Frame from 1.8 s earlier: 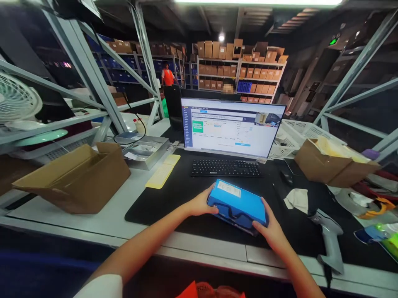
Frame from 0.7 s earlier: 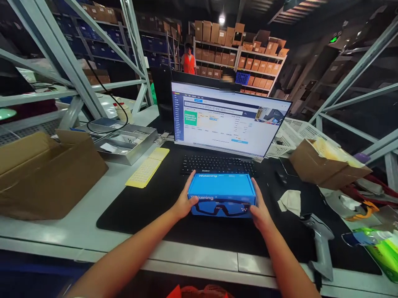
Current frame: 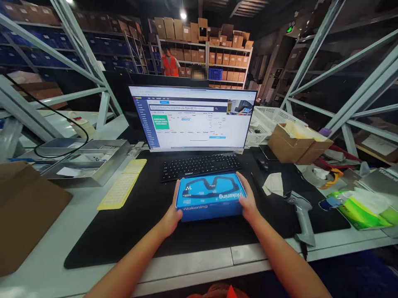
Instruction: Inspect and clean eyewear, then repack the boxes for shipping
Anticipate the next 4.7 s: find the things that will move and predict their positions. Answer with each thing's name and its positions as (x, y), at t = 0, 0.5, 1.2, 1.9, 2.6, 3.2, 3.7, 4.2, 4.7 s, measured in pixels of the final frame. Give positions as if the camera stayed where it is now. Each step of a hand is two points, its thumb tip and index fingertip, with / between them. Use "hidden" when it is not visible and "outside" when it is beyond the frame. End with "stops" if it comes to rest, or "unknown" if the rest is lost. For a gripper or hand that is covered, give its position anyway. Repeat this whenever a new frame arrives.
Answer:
blue eyewear box: (210, 196) (209, 202) (209, 205) (219, 202) (200, 208) (200, 193) (197, 193) (190, 195) (190, 194)
black zippered glasses case: hidden hidden hidden hidden (204, 221) (186, 221) (186, 213) (223, 191) (274, 180)
left hand: (181, 215)/(177, 182) (196, 231)/(186, 202) (185, 210)/(179, 182) (196, 226)/(188, 213) (173, 198)/(177, 190) (166, 197)/(170, 194) (159, 190)/(166, 188) (154, 191)/(162, 179) (149, 194)/(159, 182)
right hand: (240, 195)/(236, 174) (237, 181)/(227, 175) (232, 199)/(230, 174) (248, 170)/(245, 177) (227, 168)/(226, 165) (179, 233)/(170, 221) (188, 230)/(176, 215) (229, 205)/(238, 182) (271, 182)/(276, 170)

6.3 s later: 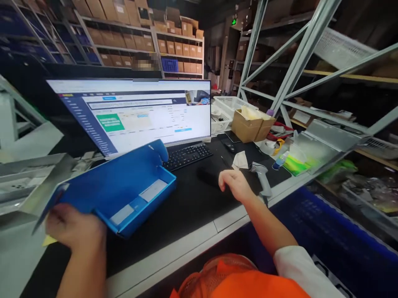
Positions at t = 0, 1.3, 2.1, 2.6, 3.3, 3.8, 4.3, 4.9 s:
blue eyewear box: (121, 192) (9, 259) stops
black zippered glasses case: (213, 173) (200, 184) (191, 185) (188, 188) (180, 197) (171, 199) (177, 194) (188, 192)
left hand: (56, 203)/(68, 195) (152, 241)/(135, 233) (177, 190)/(176, 175) (182, 189)/(174, 203) (181, 192)/(178, 203) (171, 205)/(169, 212) (167, 211)/(165, 213) (177, 200)/(179, 191)
right hand: (221, 172)/(219, 186) (204, 181)/(196, 175) (201, 197)/(196, 170) (194, 200)/(191, 174) (175, 211)/(172, 195) (167, 202)/(177, 203) (194, 180)/(200, 189) (198, 186)/(198, 187)

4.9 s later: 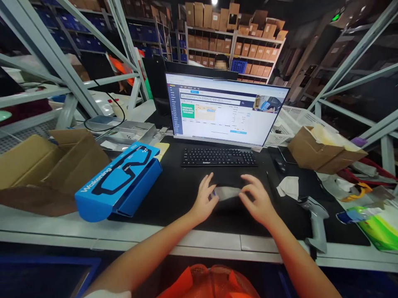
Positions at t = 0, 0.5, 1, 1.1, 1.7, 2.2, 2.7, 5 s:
black zippered glasses case: (228, 192) (223, 197) (228, 199) (230, 200) (230, 198) (227, 198) (226, 206) hidden
grey drawstring pouch: (227, 193) (222, 198) (289, 172) (275, 171) (256, 188) stops
small clear packet: hidden hidden (220, 205) (220, 205) (218, 205) (223, 200) (226, 194) (122, 108)
left hand: (216, 194)/(219, 186) (223, 212)/(218, 187) (225, 216)/(220, 195) (224, 220)/(221, 203) (215, 211)/(223, 199) (220, 203)/(223, 195) (222, 196)/(220, 196) (145, 123)/(142, 121)
right hand: (241, 192)/(240, 192) (232, 193)/(232, 199) (295, 168)/(278, 162) (287, 167)/(280, 168) (227, 210)/(224, 214) (230, 200)/(231, 206) (230, 191)/(229, 195) unknown

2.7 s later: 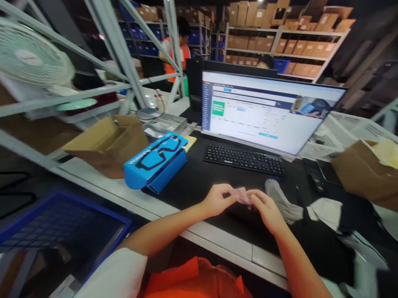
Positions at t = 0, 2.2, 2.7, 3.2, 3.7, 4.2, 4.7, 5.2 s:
black zippered glasses case: (239, 207) hidden hidden hidden (234, 203) (238, 196) (249, 204) (240, 192)
grey drawstring pouch: (282, 201) (282, 201) (282, 201) (282, 201) (282, 201) (282, 201) (267, 189) (267, 173)
small clear packet: (241, 195) (159, 101) (170, 148) (179, 184) hidden hidden hidden hidden
left hand: (237, 196)/(235, 196) (175, 116)/(173, 114) (170, 146)/(173, 151) (178, 192)/(183, 182) (159, 161)/(163, 153) (164, 168)/(163, 161) (237, 204)/(232, 207) (230, 183)/(231, 184)

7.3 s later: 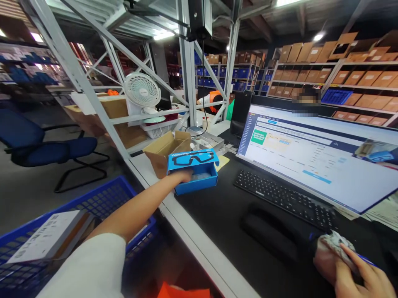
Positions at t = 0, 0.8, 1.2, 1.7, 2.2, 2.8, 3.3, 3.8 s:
grey drawstring pouch: (333, 255) (327, 248) (326, 247) (330, 258) (292, 238) (275, 228) (277, 225) (265, 205)
left hand: (195, 181)/(194, 176) (200, 181)/(202, 178) (244, 217)/(253, 215) (292, 234)/(294, 225) (291, 239)/(289, 222) (273, 220)/(264, 211) (272, 204)/(264, 203) (271, 201)/(272, 200)
right hand: (342, 260)/(344, 247) (338, 257)/(331, 242) (339, 257)/(331, 241) (337, 261)/(348, 263) unknown

